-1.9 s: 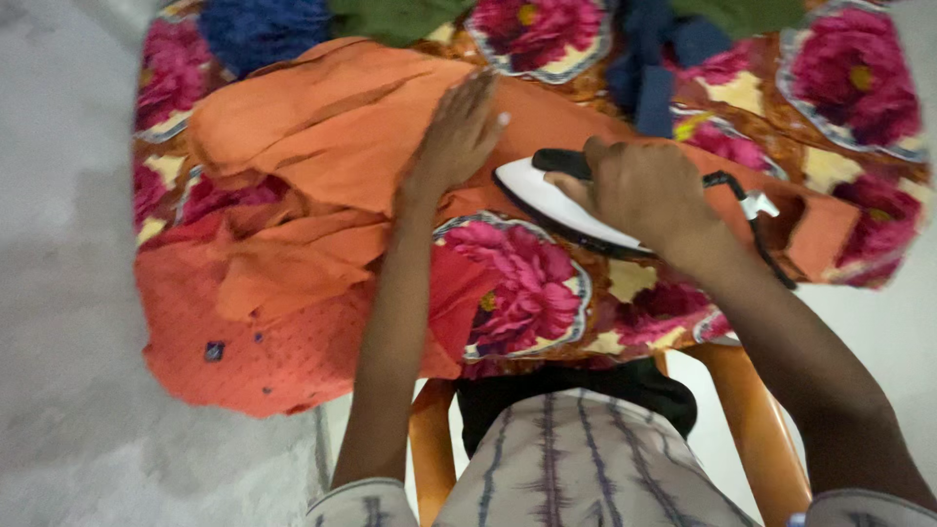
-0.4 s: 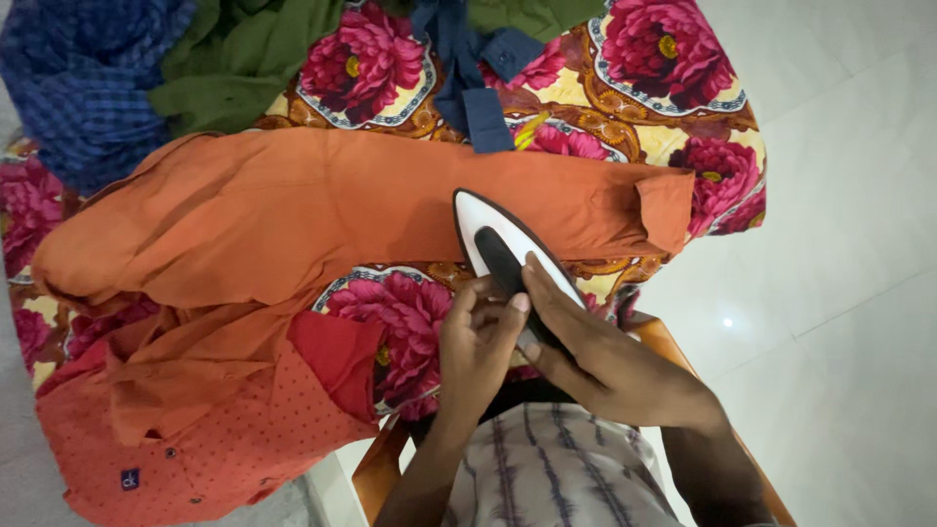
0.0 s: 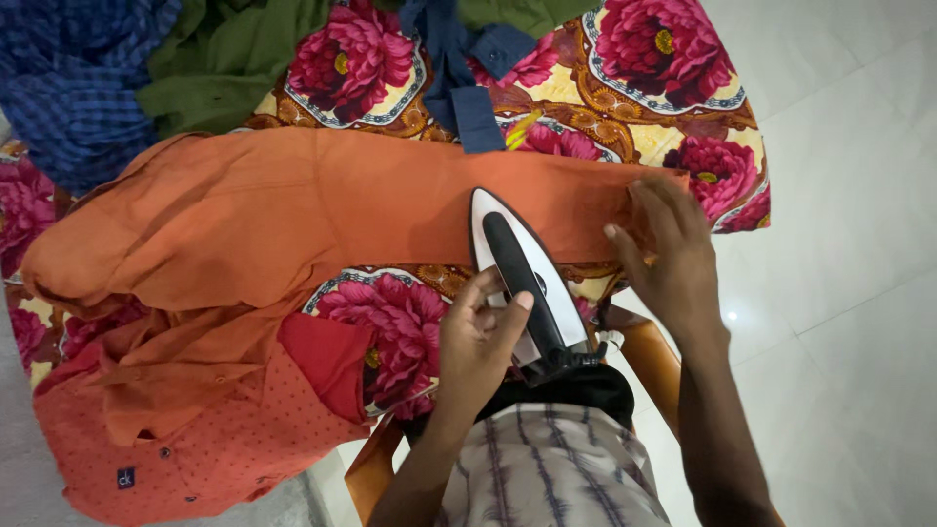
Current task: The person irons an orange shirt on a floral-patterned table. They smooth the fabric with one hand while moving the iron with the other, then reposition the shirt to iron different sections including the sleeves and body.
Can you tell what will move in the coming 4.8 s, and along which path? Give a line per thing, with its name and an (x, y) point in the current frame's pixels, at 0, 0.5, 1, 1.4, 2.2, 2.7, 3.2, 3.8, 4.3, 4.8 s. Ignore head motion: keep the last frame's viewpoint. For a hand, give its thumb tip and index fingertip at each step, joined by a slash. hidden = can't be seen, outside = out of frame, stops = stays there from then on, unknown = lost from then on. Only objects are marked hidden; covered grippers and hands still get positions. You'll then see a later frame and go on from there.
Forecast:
white and black electric iron: (523, 281) (511, 256) (496, 229) (554, 203) (519, 210) (556, 213) (630, 209) (522, 216) (498, 249) (448, 234)
plain orange shirt: (281, 217) (292, 215) (285, 218) (286, 223) (294, 202) (303, 208) (310, 206) (303, 206) (277, 223) (277, 223)
left hand: (525, 299)/(517, 268) (509, 270)/(501, 238) (480, 235)/(486, 208) (566, 201)/(549, 178) (515, 218)/(517, 186) (556, 219)/(554, 190) (635, 214)/(633, 183) (532, 198)/(502, 191) (516, 335)/(503, 253) (508, 275)/(462, 233)
right hand: (608, 231)/(635, 182) (739, 205)/(755, 174) (740, 198)/(751, 188) (745, 197)/(754, 185) (755, 191)/(761, 181) (775, 179)/(777, 172) (774, 176)/(774, 170) (789, 172)/(805, 160) (601, 189)/(588, 169) (576, 201)/(566, 184)

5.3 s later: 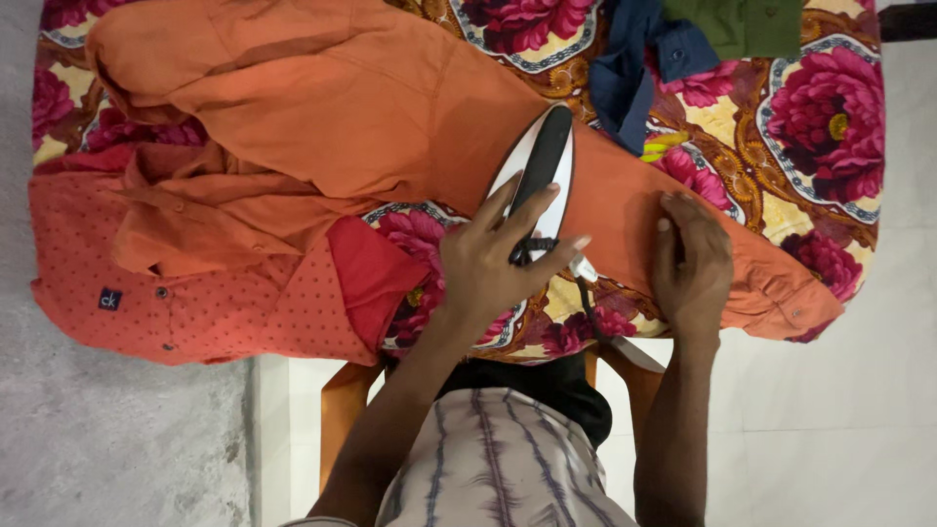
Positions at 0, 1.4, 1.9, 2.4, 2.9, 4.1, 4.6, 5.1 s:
white and black electric iron: (533, 187) (449, 141) (474, 113) (528, 134) (858, 71) (910, 130) (867, 169) (867, 169)
plain orange shirt: (388, 117) (388, 117) (388, 117) (388, 117) (388, 117) (388, 117) (387, 109) (360, 122)
left hand: (585, 245)/(552, 187) (532, 177)/(496, 137) (522, 116)/(486, 79) (505, 67)/(520, 72) (789, 107)/(800, 52) (809, 210)/(829, 161) (485, 236)/(484, 198) (397, 191)/(402, 175)
right hand: (667, 221)/(670, 200) (672, 218)/(677, 196) (665, 216)/(674, 193) (625, 273)/(636, 244) (795, 283)/(806, 268) (806, 268)/(825, 251) (706, 331)/(755, 277) (734, 345)/(757, 284)

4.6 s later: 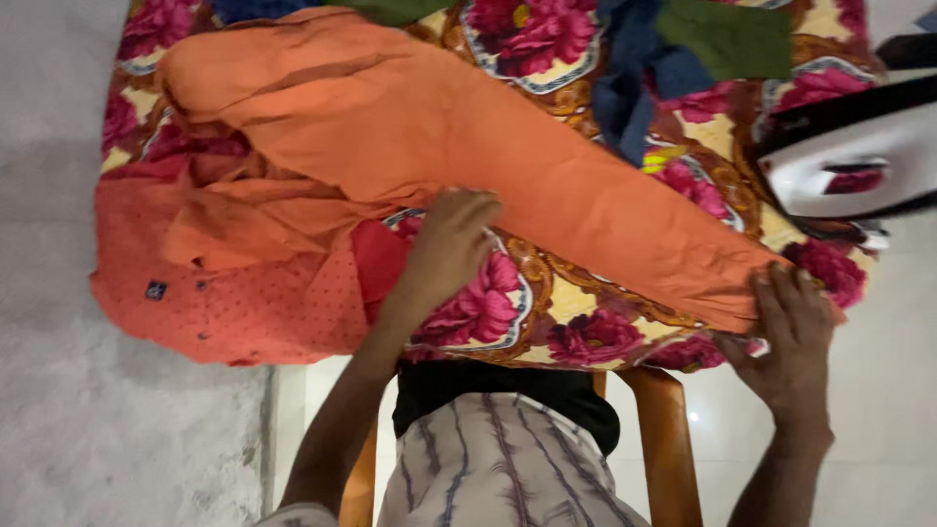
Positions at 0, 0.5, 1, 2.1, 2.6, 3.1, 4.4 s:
plain orange shirt: (410, 124) (389, 136) (386, 115) (133, 215) (299, 148) (371, 122) (367, 124)
left hand: (497, 243)/(496, 208) (417, 203)/(421, 187) (461, 142)/(445, 112) outside (258, 43)/(249, 10) (444, 30)/(435, 20) (475, 214)/(487, 155)
right hand: (715, 334)/(759, 278) (744, 348)/(762, 285) (765, 308)/(795, 273) (653, 286)/(651, 274) (711, 311)/(704, 286) (812, 305)/(839, 298) (749, 272)/(740, 262)

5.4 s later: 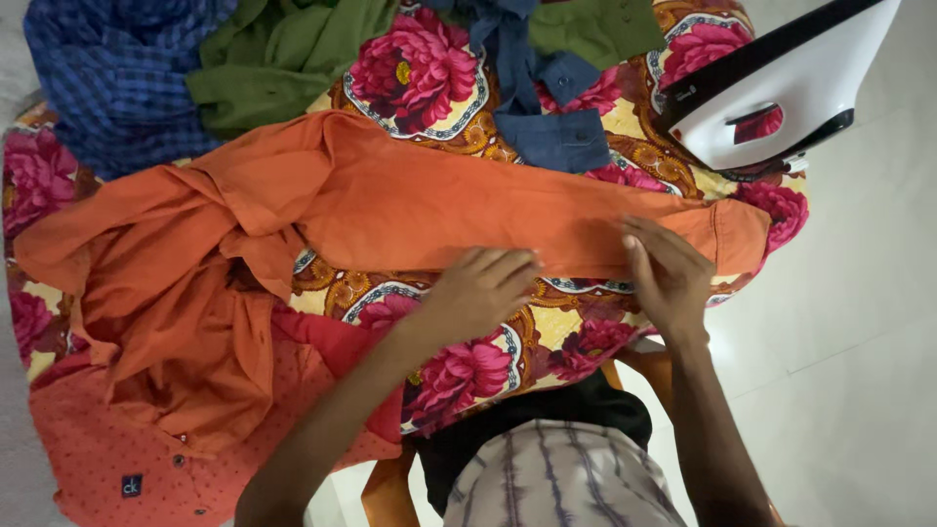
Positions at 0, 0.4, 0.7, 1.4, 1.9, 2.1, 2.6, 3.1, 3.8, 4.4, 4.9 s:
white and black electric iron: (776, 95) (776, 95) (776, 95) (776, 95) (779, 48) (753, 44) (648, 232) (535, 219) (469, 195) (517, 260) (442, 248)
plain orange shirt: (315, 198) (319, 186) (317, 183) (311, 204) (291, 189) stops
left hand: (527, 303)/(533, 271) (581, 291)/(582, 276) (578, 296)/(585, 278) (585, 302)/(590, 282) (522, 250)/(513, 161) (523, 253)/(513, 159) (517, 239)/(498, 151) (443, 183)/(421, 124) (421, 153)/(424, 117) (378, 264)/(343, 185) (377, 265)/(332, 167)
right hand: (630, 240)/(625, 228) (627, 191)/(626, 186) (623, 189)/(626, 184) (757, 177)/(788, 172) (784, 95)/(814, 69) (769, 95)/(791, 95) (640, 227)/(681, 197) (526, 209)/(576, 183) (431, 184)/(478, 150) (519, 247)/(562, 215) (447, 241)/(488, 211)

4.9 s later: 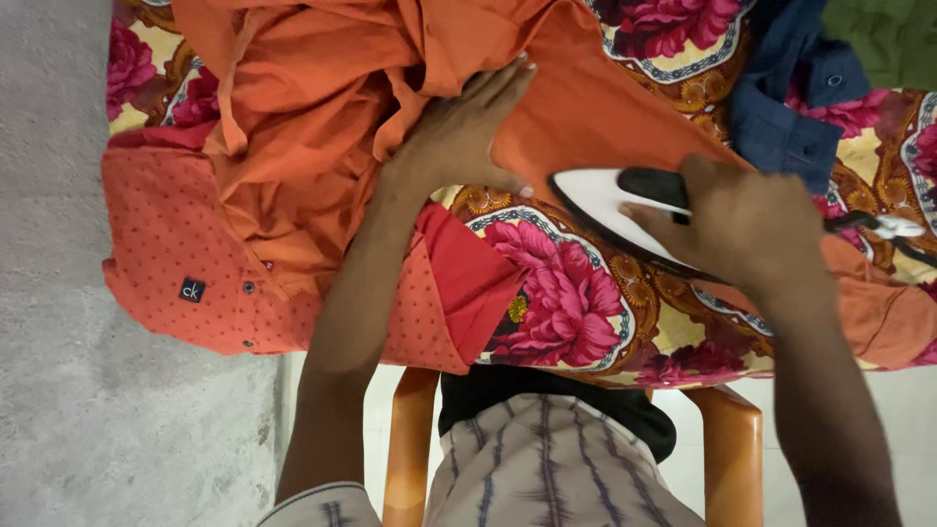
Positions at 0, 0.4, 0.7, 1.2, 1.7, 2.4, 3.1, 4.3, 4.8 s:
white and black electric iron: (651, 220) (596, 159) (627, 167) (692, 267) (645, 175) (655, 181) (622, 187) (684, 221) (688, 194)
left hand: (518, 196)/(525, 69) (525, 196)/(528, 60) (526, 196)/(530, 59) (516, 195)/(524, 65) (514, 197)/(519, 64) (500, 131)/(496, 60) (478, 113)/(486, 61) (557, 187)/(571, 124) (559, 193)/(571, 125)
right hand: (632, 209)/(697, 197) (564, 131)/(635, 120) (593, 122)/(665, 110) (663, 237)/(736, 248) (617, 137)/(687, 132) (625, 160)/(691, 141) (591, 162)/(661, 151) (663, 186)/(734, 197) (664, 144)/(739, 139)

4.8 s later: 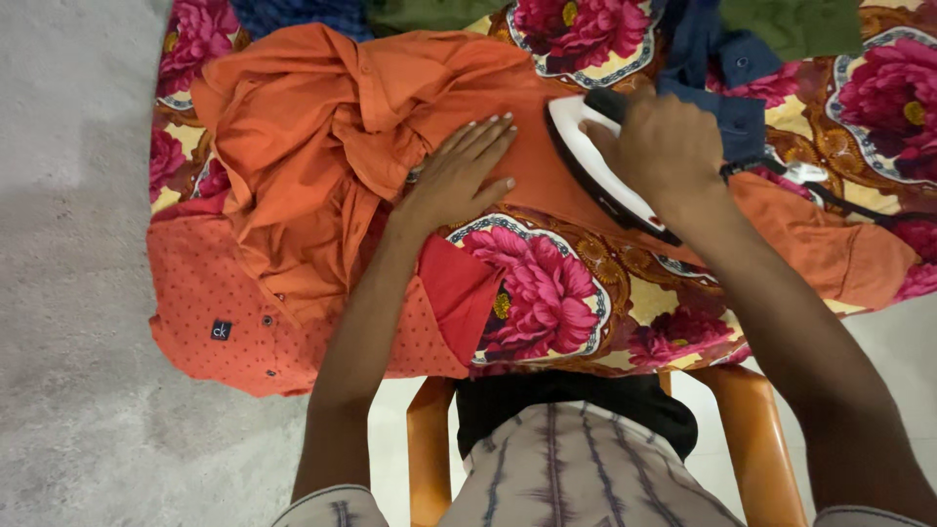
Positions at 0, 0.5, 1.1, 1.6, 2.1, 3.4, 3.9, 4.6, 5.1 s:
white and black electric iron: (618, 164) (734, 235) (791, 261) (807, 265) (828, 276) outside outside outside outside
left hand: (510, 183)/(510, 125) (509, 183)/(509, 126) (573, 211)/(583, 154) (659, 225)/(680, 160) (658, 218)/(679, 151) (720, 251)/(748, 183) (724, 254)/(754, 183) (726, 255)/(756, 182) (729, 258)/(761, 186)
right hand: (584, 125)/(648, 110) (710, 199)/(781, 212) (768, 230)/(842, 257) (785, 245)/(858, 260) (800, 256)/(866, 290) outside outside outside (879, 230)/(895, 236)

